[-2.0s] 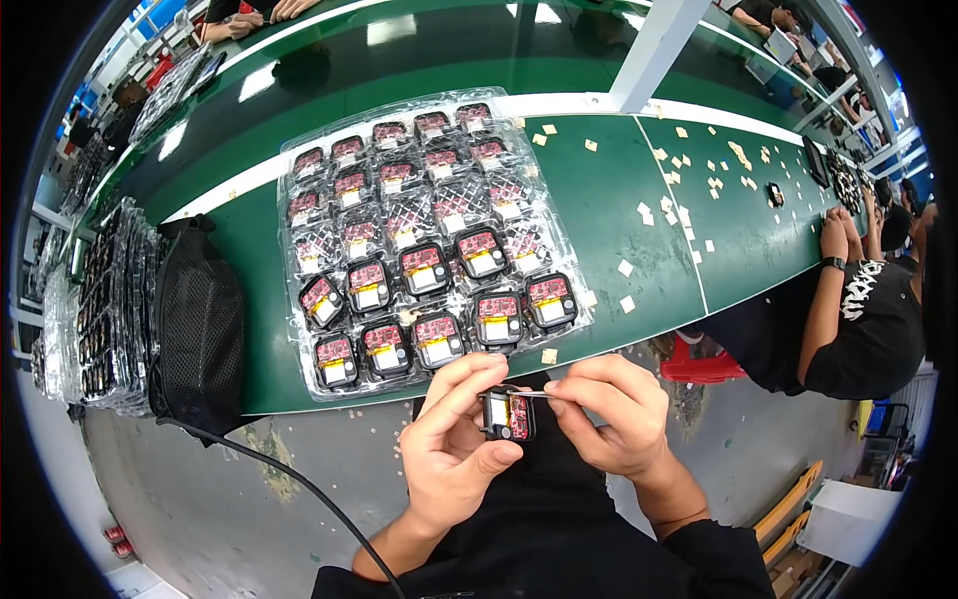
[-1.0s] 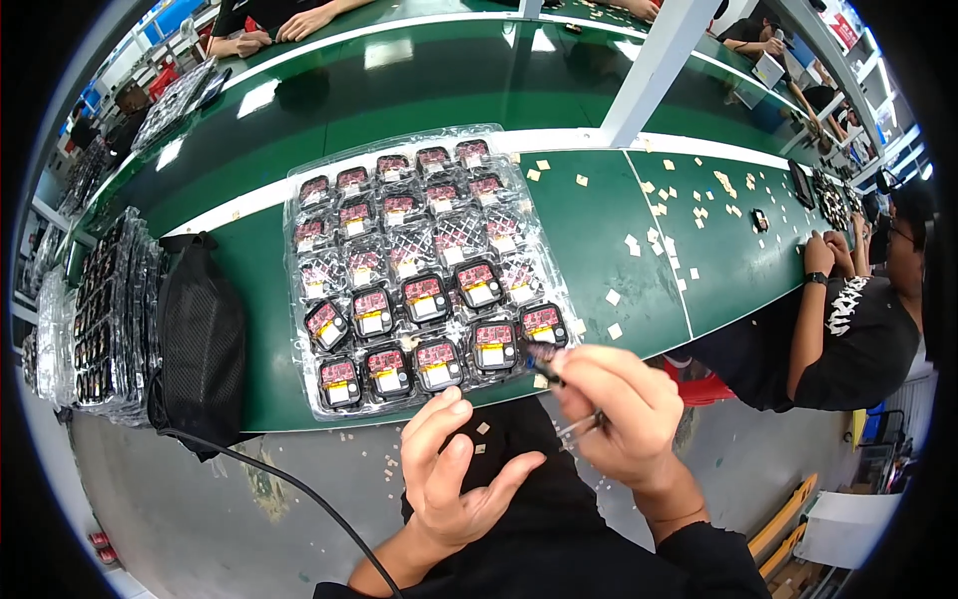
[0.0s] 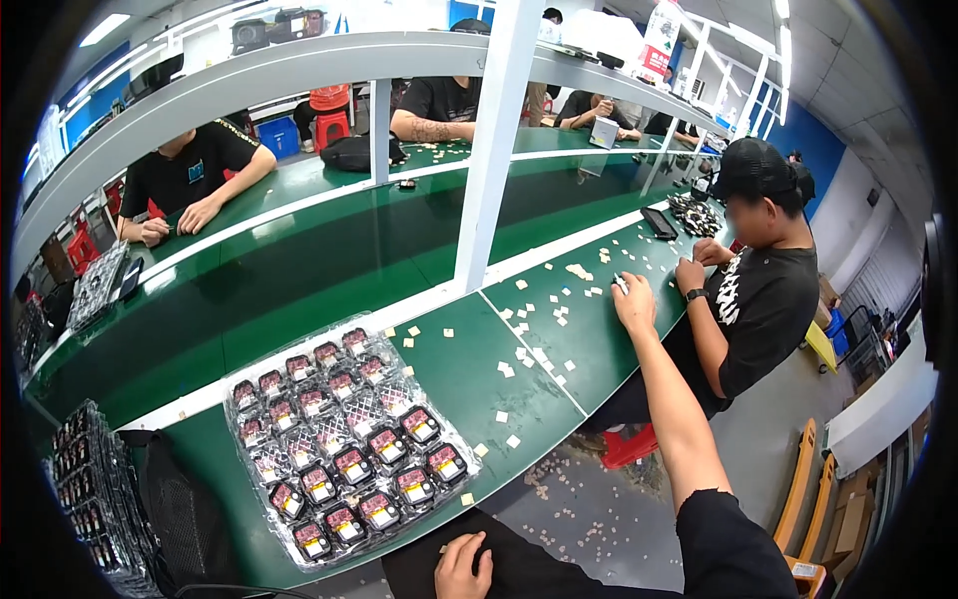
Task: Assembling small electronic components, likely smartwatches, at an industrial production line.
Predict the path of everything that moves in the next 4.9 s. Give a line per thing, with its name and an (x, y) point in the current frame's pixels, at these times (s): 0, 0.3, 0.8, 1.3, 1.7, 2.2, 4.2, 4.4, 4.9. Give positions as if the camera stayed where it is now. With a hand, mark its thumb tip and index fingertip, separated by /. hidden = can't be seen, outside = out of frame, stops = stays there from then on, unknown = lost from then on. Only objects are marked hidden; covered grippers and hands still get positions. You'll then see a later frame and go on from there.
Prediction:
black smartwatch module: (620, 283) (615, 291) (469, 516) (447, 527) (449, 532) (446, 532) (261, 466) (276, 454) hidden
metal tweezers: (483, 465) (503, 484) (545, 518) (493, 516) (480, 507) (481, 502) (507, 407) (507, 396) (499, 393)
left hand: (488, 552)/(481, 535) (492, 554)/(488, 537) (487, 535)/(437, 475) (467, 548)/(430, 491) (468, 554)/(435, 495) (467, 550)/(433, 495) (264, 470)/(252, 463) (275, 470)/(262, 459) (264, 472)/(255, 458)
right hand: (617, 285)/(625, 274) (612, 296)/(614, 287) (488, 536)/(489, 492) (484, 543)/(476, 502) (492, 510)/(497, 505) (489, 503)/(494, 496) (508, 400)/(508, 391) stops

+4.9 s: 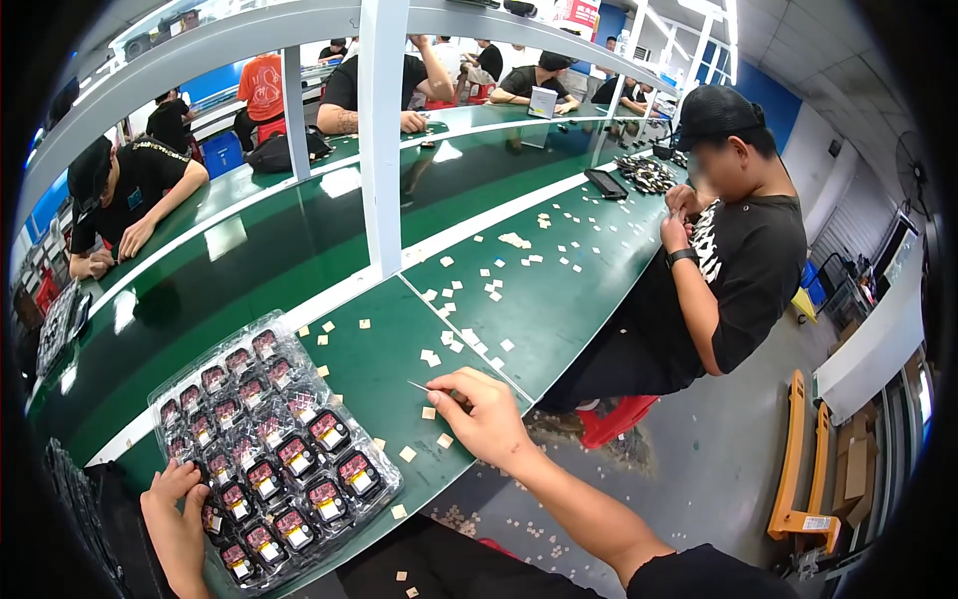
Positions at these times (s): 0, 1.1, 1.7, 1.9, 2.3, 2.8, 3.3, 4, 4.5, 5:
metal tweezers: (425, 388) (409, 386) (397, 397) (390, 395) (379, 370) (364, 327) hidden hidden hidden hidden
left hand: (201, 494)/(191, 480) (198, 476)/(185, 452) (180, 450)/(173, 435) (144, 432)/(138, 420) (140, 428)/(135, 455) (133, 427)/(128, 446) (126, 431)/(122, 450) (109, 427)/(93, 391) (106, 406)/(91, 364) (118, 369)/(131, 362)
right hand: (435, 394)/(435, 386) (421, 390)/(418, 387) (404, 396)/(407, 393) (395, 399)/(400, 392) (383, 375)/(389, 360) (372, 334)/(374, 319) (362, 302)/(358, 292) (348, 303)/(341, 298) (348, 298)/(341, 288) (314, 305)/(319, 304)

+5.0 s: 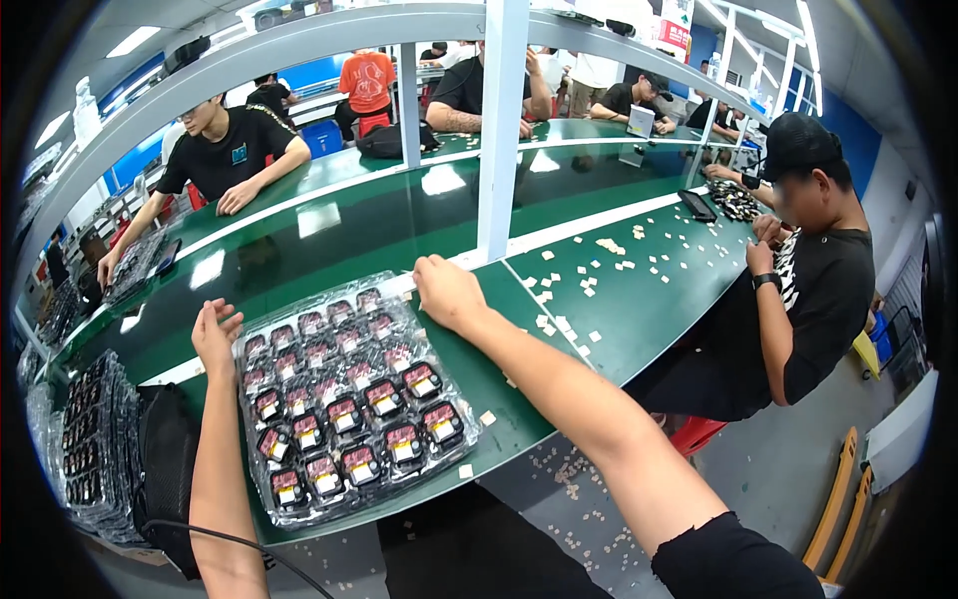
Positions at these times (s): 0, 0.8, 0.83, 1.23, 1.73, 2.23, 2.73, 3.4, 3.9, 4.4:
metal tweezers: hidden hidden hidden hidden hidden (469, 326) (510, 374) (514, 505) (506, 435) hidden
right hand: (419, 275)/(423, 275) (422, 281)/(432, 292) (420, 283)/(431, 294) (418, 280)/(427, 286) (424, 277)/(432, 288) (483, 344)/(449, 312) (527, 390)/(500, 362) (529, 486)/(499, 478) (522, 434)/(490, 384) (566, 441)/(534, 416)

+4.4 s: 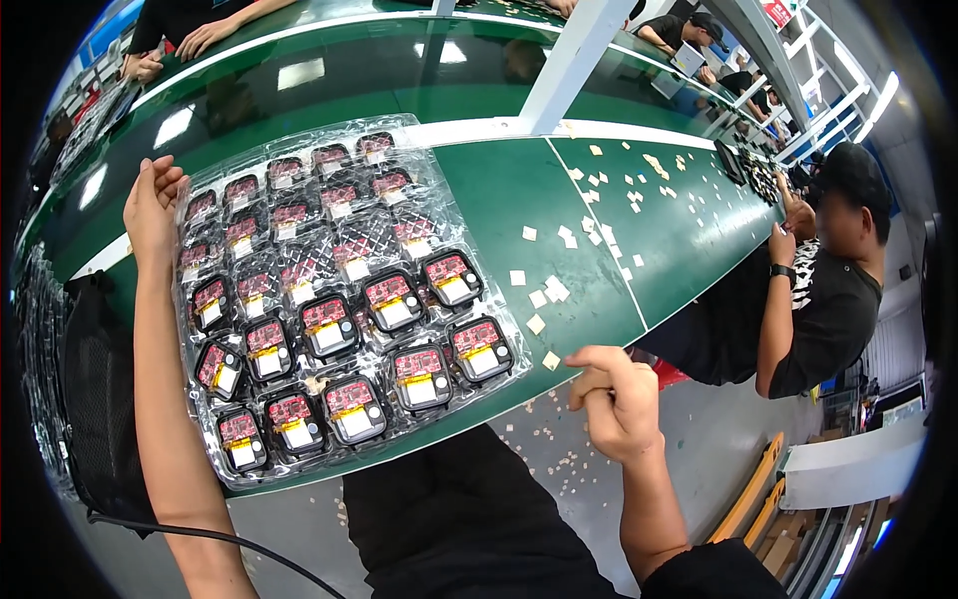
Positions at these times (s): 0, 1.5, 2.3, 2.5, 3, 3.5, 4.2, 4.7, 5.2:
metal tweezers: hidden (594, 332) (626, 285) (632, 275) (646, 252) (612, 245) (635, 320) (648, 375) (645, 319)
left hand: (147, 163)/(169, 159) (148, 163)/(171, 159) (150, 162)/(173, 159) (150, 162)/(174, 158) (150, 163)/(175, 160) (144, 167)/(168, 165) (168, 149)/(198, 153) (150, 163)/(173, 162) (149, 165)/(172, 163)
right hand: (599, 385)/(578, 351) (593, 334)/(580, 287) (606, 265)/(598, 230) (608, 264)/(598, 231) (641, 272)/(633, 237) (622, 261)/(609, 214) (657, 290)/(648, 272) (644, 364)/(633, 344) (654, 326)/(646, 286)

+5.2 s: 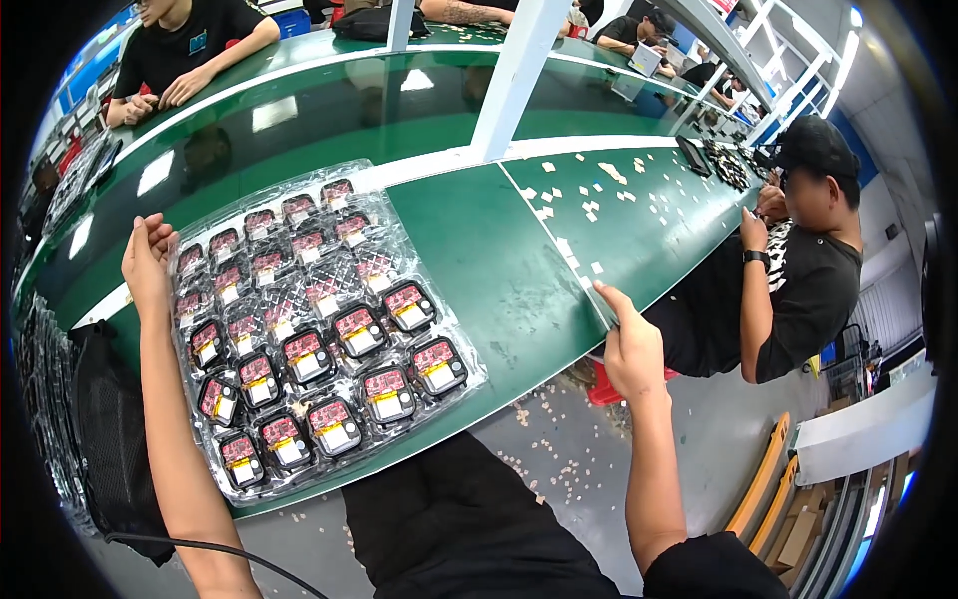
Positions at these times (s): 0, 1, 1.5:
right hand: (621, 328)/(608, 291) (612, 340)/(592, 338) (614, 298)/(597, 268)

